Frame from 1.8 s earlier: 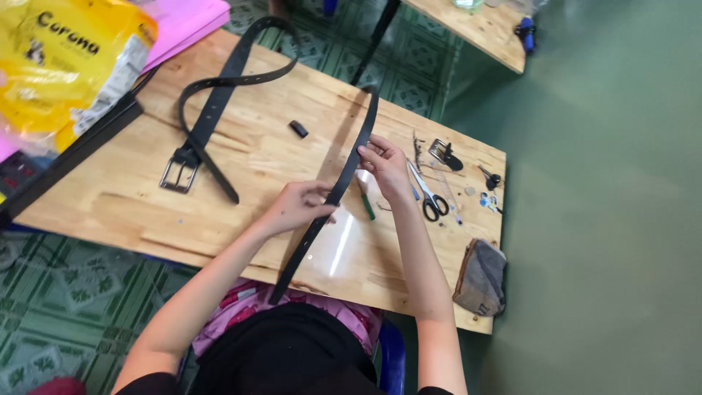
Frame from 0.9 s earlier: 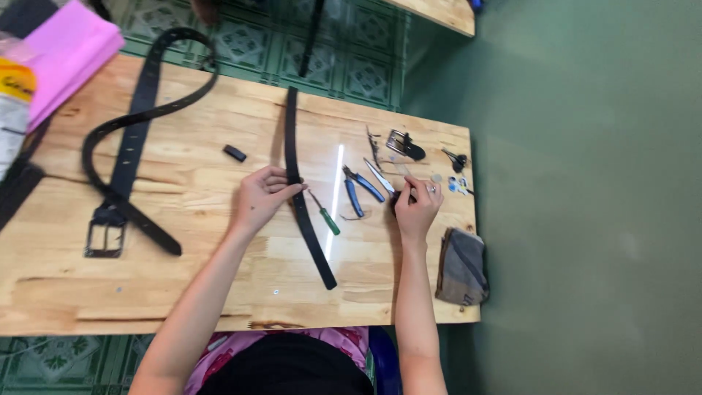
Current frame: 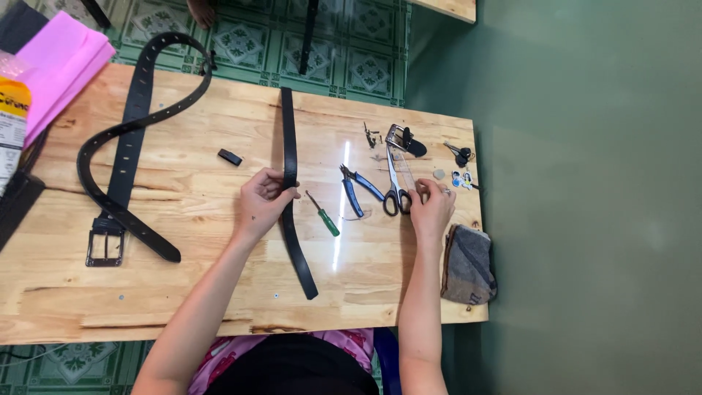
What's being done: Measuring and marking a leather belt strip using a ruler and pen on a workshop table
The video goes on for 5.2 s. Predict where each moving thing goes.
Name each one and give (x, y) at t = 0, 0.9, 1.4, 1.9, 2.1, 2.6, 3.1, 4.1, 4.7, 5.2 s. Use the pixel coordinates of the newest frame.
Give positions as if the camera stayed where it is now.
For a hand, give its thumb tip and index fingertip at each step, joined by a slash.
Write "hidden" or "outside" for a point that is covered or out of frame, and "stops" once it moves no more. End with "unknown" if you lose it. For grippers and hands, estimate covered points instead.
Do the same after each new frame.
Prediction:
black leather strip without buckle: (288, 195) (287, 198) (322, 205) (331, 211) (332, 211) (331, 212) (330, 212) (329, 213) stops
clear plastic ruler: (407, 176) (419, 182) (360, 205) (348, 156) (351, 154) (345, 153) (343, 154) (342, 154) stops
left hand: (297, 189)/(289, 178) (295, 190)/(290, 178) (326, 214)/(324, 197) (333, 230)/(338, 205) (332, 228)/(338, 205) (333, 231)/(337, 207) (332, 230)/(336, 207) (331, 231)/(336, 206) (330, 233)/(334, 202) (328, 221)/(330, 203)
right hand: (409, 192)/(419, 184) (422, 200)/(429, 182) (372, 200)/(362, 197) (340, 199)/(360, 167) (343, 196)/(356, 174) (337, 205)/(338, 182) (336, 205)/(335, 183) (334, 207)/(335, 184) (334, 210)/(338, 181) (330, 213)/(337, 182)

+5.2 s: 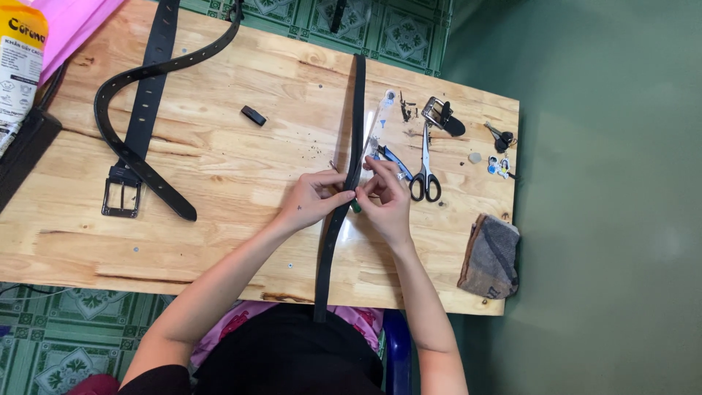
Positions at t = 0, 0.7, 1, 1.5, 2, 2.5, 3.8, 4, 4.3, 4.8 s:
black leather strip without buckle: (349, 189) (349, 187) (347, 187) (329, 183) stops
clear plastic ruler: (376, 131) (375, 130) (374, 131) (359, 117) (359, 117) (359, 116) (366, 122) stops
green-handled screwdriver: (351, 199) (351, 199) (351, 199) (348, 195) (377, 197) (354, 201) stops
left hand: (352, 196)/(356, 177) (353, 193)/(358, 175) (352, 189)/(355, 174) (337, 175)/(339, 159) stops
right hand: (356, 188)/(368, 156) (354, 189)/(367, 157) (353, 188)/(366, 158) (334, 195)/(345, 185) (368, 191)/(369, 184) (352, 196)/(349, 192) (355, 198)/(349, 194) (354, 199)/(346, 197) stops

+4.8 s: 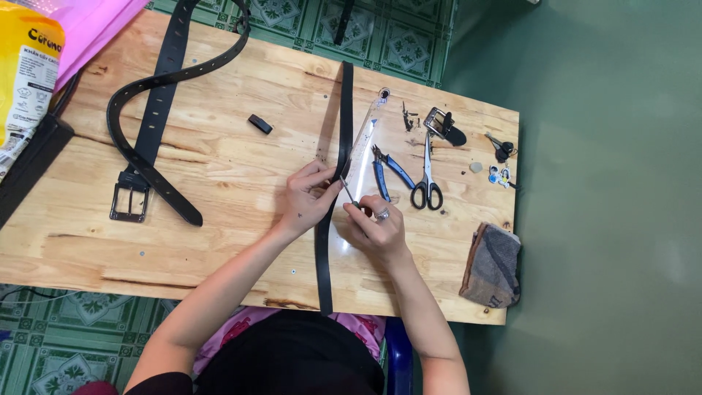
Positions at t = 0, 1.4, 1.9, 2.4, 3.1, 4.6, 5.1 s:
clear plastic ruler: (367, 129) (371, 138) (368, 137) (371, 148) (362, 159) stops
right hand: (358, 208)/(348, 207) (354, 207)/(343, 205) (348, 206)/(338, 206) (348, 208)/(336, 211) (347, 205)/(338, 206) (357, 197)/(353, 195) (360, 196)/(352, 191)

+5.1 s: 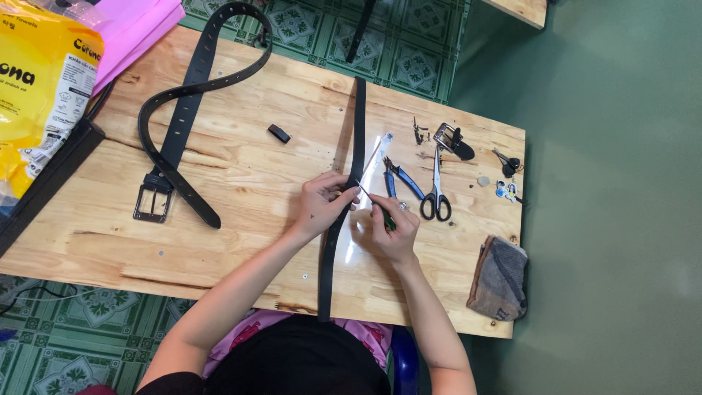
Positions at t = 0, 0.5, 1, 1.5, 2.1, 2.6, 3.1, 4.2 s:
black leather strip without buckle: (346, 197) (345, 197) (343, 197) (337, 198) (336, 197) (331, 198) (328, 197) (325, 203)
green-handled screwdriver: (377, 207) (377, 205) (374, 205) (369, 205) (364, 197) (361, 195) (360, 192) (353, 196)
left hand: (357, 189)/(358, 179) (356, 189)/(358, 177) (353, 188)/(355, 173) (349, 191)/(353, 182) (346, 193)/(351, 182) (342, 192)/(348, 183) (337, 189)/(341, 180) (334, 189)/(337, 184)
right hand: (375, 203)/(368, 198) (374, 203)/(367, 196) (373, 206)/(366, 198) (367, 203)/(362, 197) (374, 206)/(363, 194) (369, 206)/(360, 191) (349, 196)/(346, 188) (350, 195)/(340, 197)

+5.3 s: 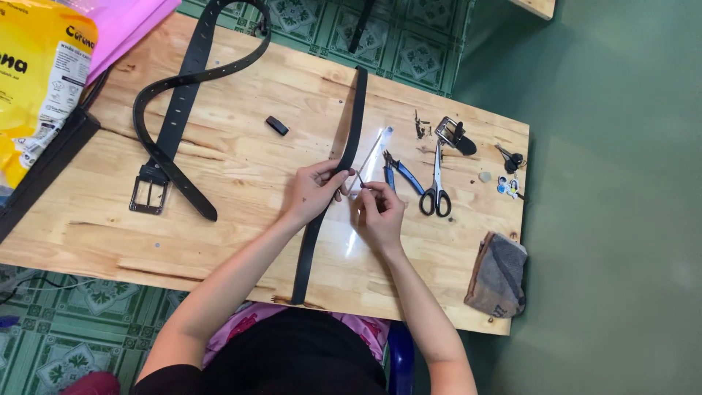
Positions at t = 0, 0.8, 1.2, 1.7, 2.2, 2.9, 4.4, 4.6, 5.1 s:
black leather strip without buckle: (332, 184) (331, 185) (329, 184) (328, 186) (327, 186) (314, 187) stops
green-handled screwdriver: (366, 191) (369, 194) (367, 198) (366, 198) (364, 195) (343, 185) (347, 177) stops
left hand: (349, 172)/(351, 158) (343, 172)/(351, 160) (344, 171)/(351, 165) (346, 173)/(353, 167) (339, 176)/(348, 170) (333, 174)/(341, 163) (328, 167)/(340, 158) stops
right hand: (365, 189)/(362, 185) (360, 191)/(362, 180) (357, 193)/(360, 185) (358, 195)/(357, 184) (360, 194)/(357, 180) (366, 184)/(347, 174) (356, 173)/(356, 179) (355, 178)/(360, 175) (351, 182)/(354, 180)

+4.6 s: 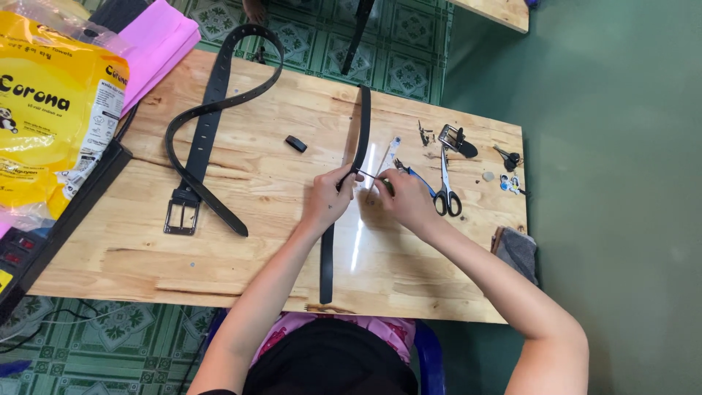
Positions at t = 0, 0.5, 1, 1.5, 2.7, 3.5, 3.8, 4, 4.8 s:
black leather strip without buckle: (339, 192) (339, 191) (334, 189) (338, 187) (346, 185) (344, 187) (344, 187) (346, 187) (366, 196)
green-handled screwdriver: (381, 181) (376, 183) (407, 168) (445, 175) (460, 176) stops
blue-handled cutting pliers: (409, 173) (409, 173) (409, 173) (409, 173) (409, 173) (411, 180) (410, 181) (410, 179) (392, 182)
left hand: (351, 175)/(361, 164) (354, 174)/(362, 161) (344, 167)/(352, 160) (348, 164)/(353, 171) (358, 180)/(363, 171) (354, 182)/(362, 175) (353, 184)/(362, 176) (354, 184)/(363, 177) (384, 185)/(377, 201)
right hand: (376, 184)/(380, 181) (372, 188)/(372, 187) (408, 166)/(402, 163) (436, 175)/(437, 170) (449, 174)/(457, 172) (423, 183)/(423, 172) (428, 180)/(422, 170) (428, 181)/(423, 167) (393, 187)/(387, 188)

